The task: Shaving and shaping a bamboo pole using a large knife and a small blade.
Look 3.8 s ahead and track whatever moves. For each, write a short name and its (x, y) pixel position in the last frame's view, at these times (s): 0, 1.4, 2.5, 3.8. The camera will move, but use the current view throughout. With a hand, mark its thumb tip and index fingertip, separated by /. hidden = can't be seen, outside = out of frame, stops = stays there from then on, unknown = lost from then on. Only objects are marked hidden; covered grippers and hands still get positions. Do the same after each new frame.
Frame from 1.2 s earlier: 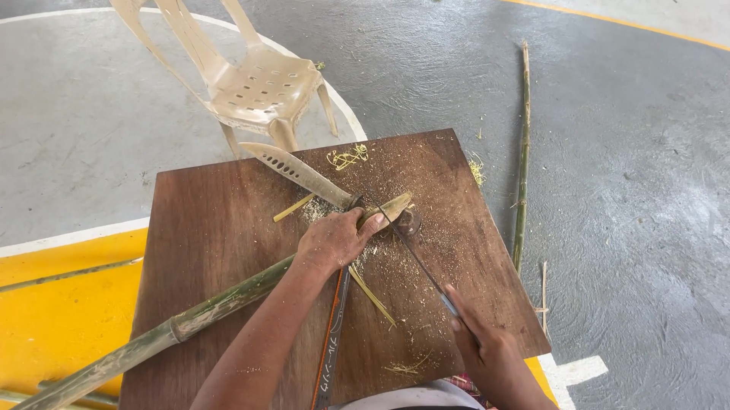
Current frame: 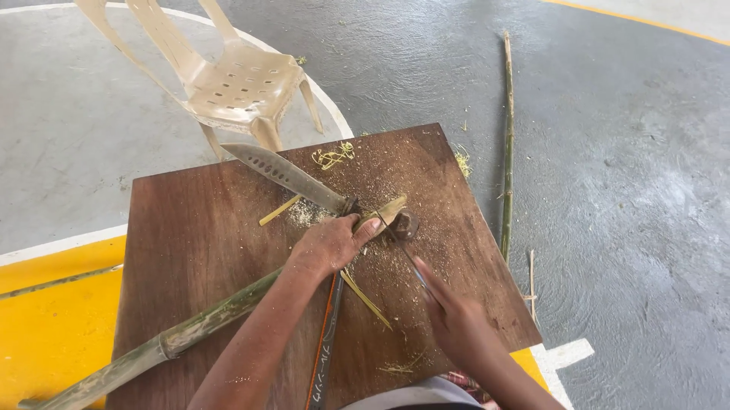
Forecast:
long green bamboo pole: (205, 323) (187, 331) (185, 325) (197, 323)
narrow hand saw with grey handle: (417, 274) (467, 276) stops
orange and black hacksaw: (325, 339) (325, 339) (205, 334) (272, 266)
right hand: (425, 296)/(420, 256) (355, 374)/(336, 348) (262, 367)/(252, 323) (409, 280)/(431, 233)

